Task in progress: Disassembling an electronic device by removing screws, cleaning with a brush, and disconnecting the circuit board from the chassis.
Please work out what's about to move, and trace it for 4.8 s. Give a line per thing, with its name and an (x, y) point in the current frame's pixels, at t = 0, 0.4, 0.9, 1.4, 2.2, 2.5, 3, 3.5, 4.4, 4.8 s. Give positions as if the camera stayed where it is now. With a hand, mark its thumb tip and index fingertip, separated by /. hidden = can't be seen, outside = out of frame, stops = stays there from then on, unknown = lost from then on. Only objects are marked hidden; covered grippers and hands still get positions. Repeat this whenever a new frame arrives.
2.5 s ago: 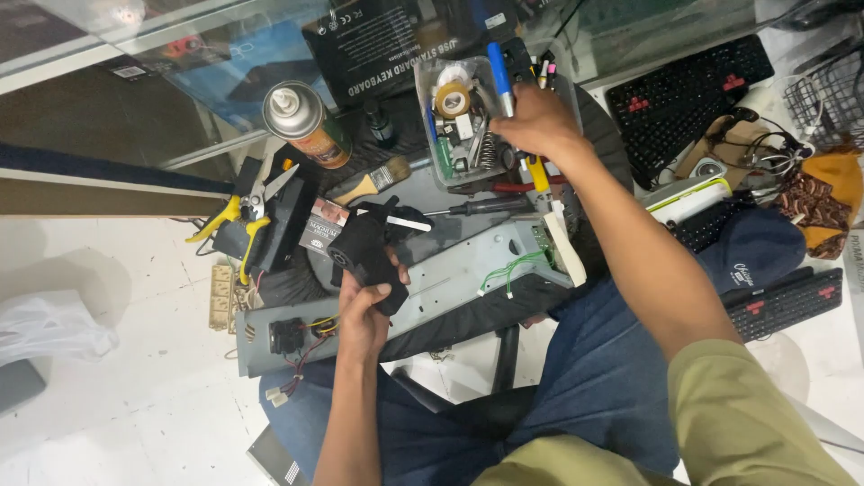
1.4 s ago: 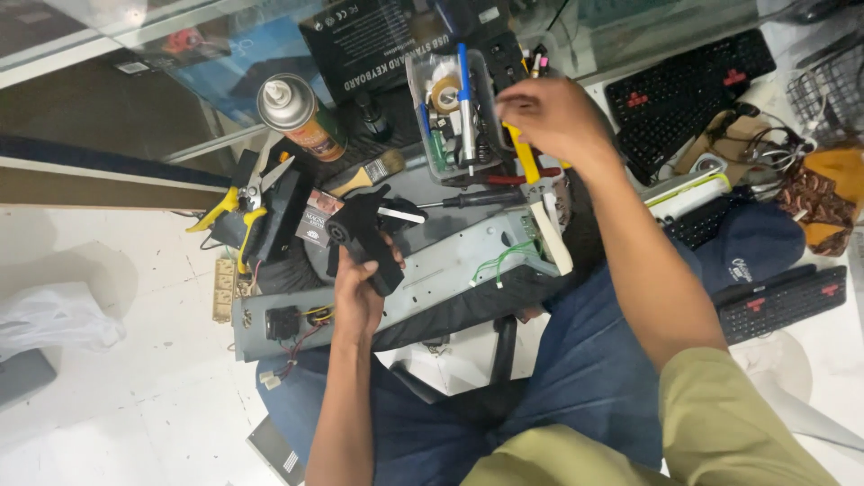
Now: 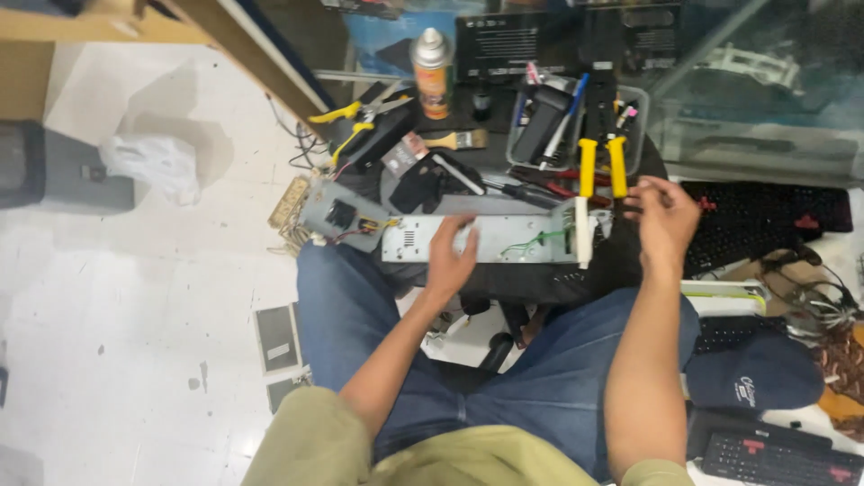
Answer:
grey metal panel with power socket: (340, 216) (340, 216) (343, 217) (334, 222) (356, 212) (347, 209) (342, 210) (353, 205) (346, 190) (344, 184)
long grey metal chassis: (493, 239) (493, 239) (493, 239) (493, 239) (493, 239) (493, 239) (479, 238) (472, 237) stops
left hand: (474, 229)/(474, 217) (286, 267)/(279, 256) (327, 211)/(330, 204) (325, 213)/(329, 229) (337, 207)/(341, 221) (329, 203)/(337, 198) (329, 203)/(343, 209) (339, 202)/(341, 198) (439, 176)/(449, 162) (325, 183)/(336, 171)
right hand: (641, 185)/(641, 177) (680, 242)/(681, 237) (418, 277)/(413, 271) (404, 229)/(401, 226) (469, 289)/(467, 284) (569, 233)/(610, 223) (561, 212)/(580, 212) (559, 221)/(584, 213) (539, 386)/(537, 366) (645, 300)/(640, 290)

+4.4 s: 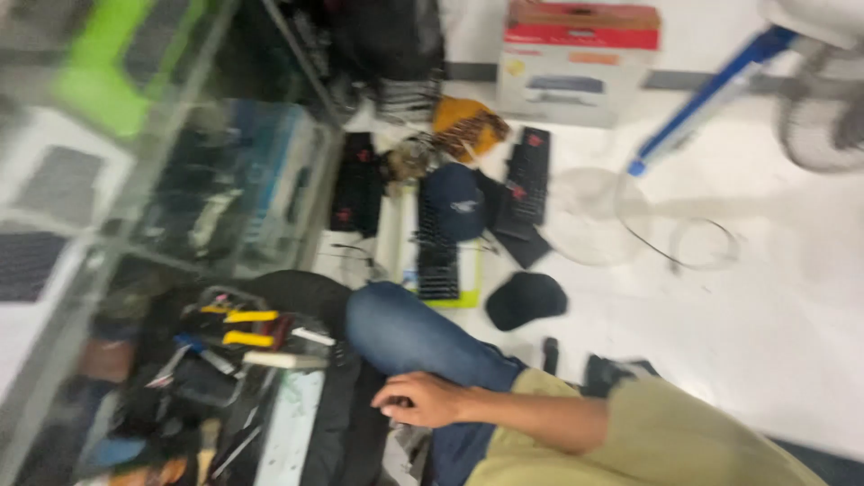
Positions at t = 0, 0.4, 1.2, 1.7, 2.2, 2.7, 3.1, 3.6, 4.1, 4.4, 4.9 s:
clear tester screwdriver: hidden hidden hidden outside (235, 483) outside (293, 433) outside outside outside outside
left hand: (230, 459)/(224, 446) outside outside outside outside outside outside outside outside outside outside
right hand: (385, 408)/(374, 405) (302, 334)/(300, 334) outside outside (248, 460)/(243, 447) outside/(265, 470) (287, 428)/(290, 412) outside/(228, 482) outside outside outside

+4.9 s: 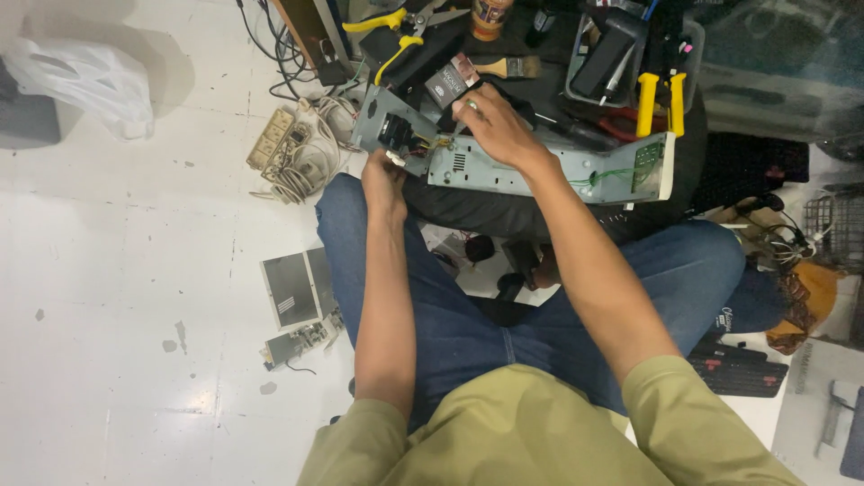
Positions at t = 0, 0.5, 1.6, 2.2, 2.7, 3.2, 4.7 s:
clear tester screwdriver: (466, 116) (465, 111) (474, 112) (484, 115) (491, 114) (484, 115) (459, 131)
right hand: (456, 107)/(454, 119) (455, 104)/(452, 101) (478, 106)/(472, 98) (494, 105)/(489, 105) (502, 106)/(498, 105) (487, 113)/(486, 111) (453, 117)/(466, 103)

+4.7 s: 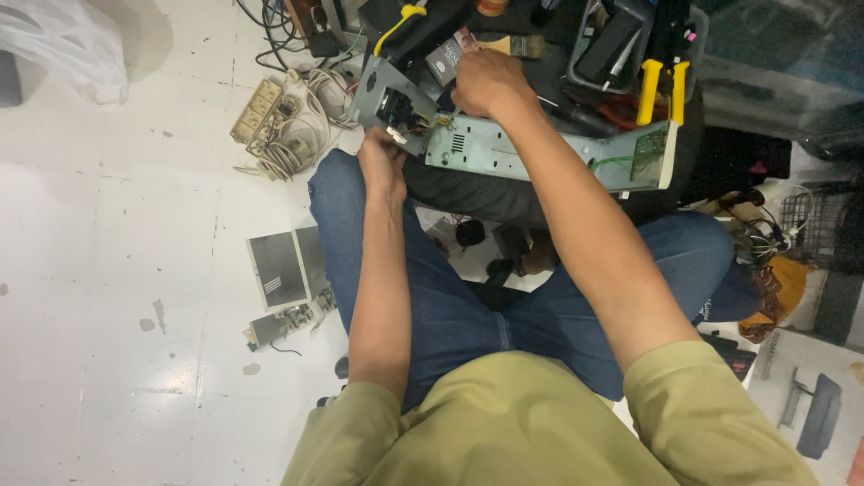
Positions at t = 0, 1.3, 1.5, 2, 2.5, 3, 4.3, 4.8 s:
clear tester screwdriver: (462, 108) (489, 122) (476, 140) (472, 141) (472, 141) (469, 140) (506, 129) (512, 169)
left hand: (392, 142)/(383, 143) (391, 132)/(392, 128) (391, 125)/(398, 120) (389, 126)/(395, 121) (392, 126)/(399, 121) (394, 128)/(399, 123) (395, 126)/(403, 120) (422, 135)/(399, 110)
right hand: (457, 93)/(471, 79) (497, 125)/(498, 118) (488, 139)/(486, 140) (483, 139)/(481, 143) (482, 141)/(481, 143) (480, 139)/(479, 141) (515, 143)/(521, 140) (508, 191)/(516, 171)

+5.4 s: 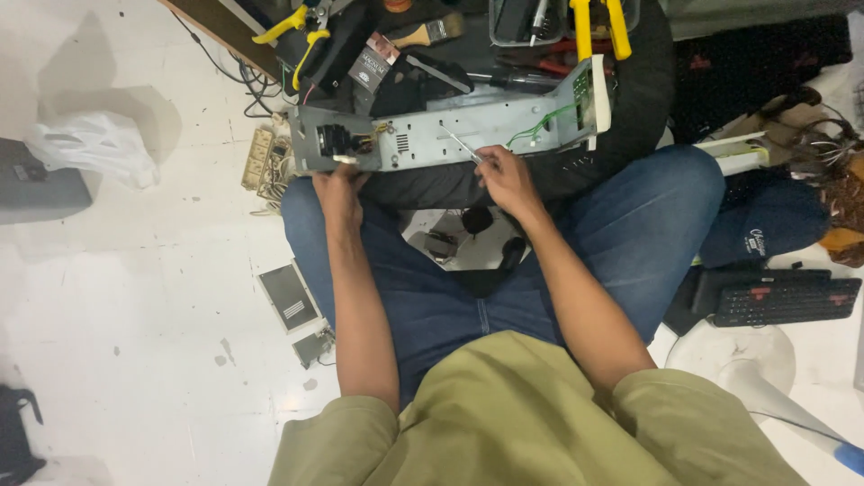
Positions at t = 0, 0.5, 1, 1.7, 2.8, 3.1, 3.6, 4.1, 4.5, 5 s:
grey metal panel with power socket: (333, 139) (335, 142) (330, 144) (323, 145) (320, 131) (329, 101) (300, 120) (308, 121) (317, 121) (302, 116)
clear tester screwdriver: (467, 149) (470, 135) (470, 95) hidden (428, 87) stops
wooden paintbrush with red tip: (428, 32) (428, 32) (428, 32) (412, 37) (456, 169) (463, 175) (420, 103) (352, 84) (338, 101) (374, 123)
left hand: (361, 161)/(336, 138) (363, 162)/(336, 140) (359, 162)/(345, 145) (310, 179)/(306, 170) (339, 124)/(319, 112) (347, 96)/(318, 94) (243, 96)/(302, 111) (241, 88)/(322, 81) (255, 97)/(314, 80) (226, 90)/(282, 81)
right hand: (483, 164)/(479, 155) (480, 156)/(482, 144) (482, 115)/(477, 98) (434, 54)/(416, 38) (444, 172)/(452, 160) (455, 175)/(462, 165) (410, 113)/(422, 97) (334, 90)/(335, 84) (326, 106)/(326, 101) (370, 131)/(365, 126)

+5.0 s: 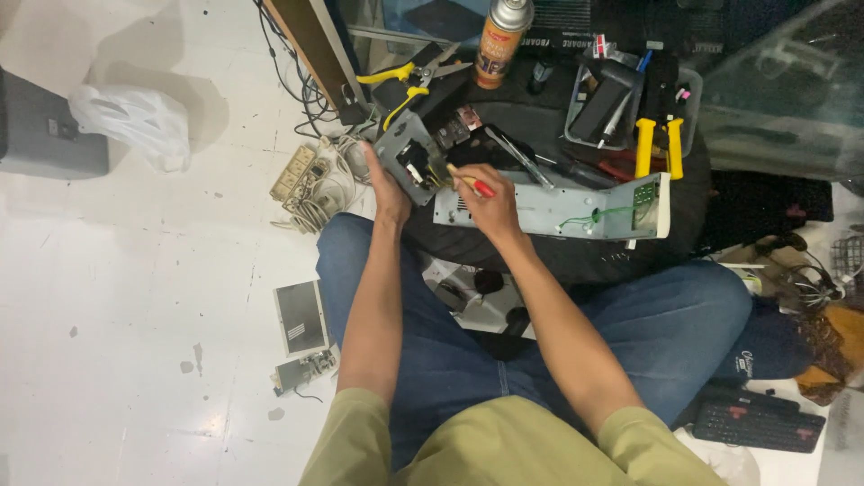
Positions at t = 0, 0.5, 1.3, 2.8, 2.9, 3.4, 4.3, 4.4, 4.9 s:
grey metal panel with power socket: (410, 158) (414, 158) (412, 154) (414, 155) (416, 155) (464, 162) (480, 191) (480, 191) (459, 160)
wooden paintbrush with red tip: (462, 178) (478, 186) (471, 213) (502, 208) (516, 205) (511, 211) stops
left hand: (367, 122)/(394, 122) (363, 123)/(391, 121) (361, 129)/(397, 121) (371, 122)/(391, 121) (382, 130)/(407, 120) (488, 189)/(447, 143) (447, 167)/(446, 155) (457, 175)/(452, 154) (469, 201)/(449, 134)
right hand: (458, 184)/(456, 179) (472, 191)/(471, 186) (459, 207)/(463, 205) (498, 204)/(499, 204) (513, 202)/(515, 203) (547, 196)/(557, 190) (519, 190)/(515, 186) (519, 190)/(516, 184) (535, 207)/(533, 189)

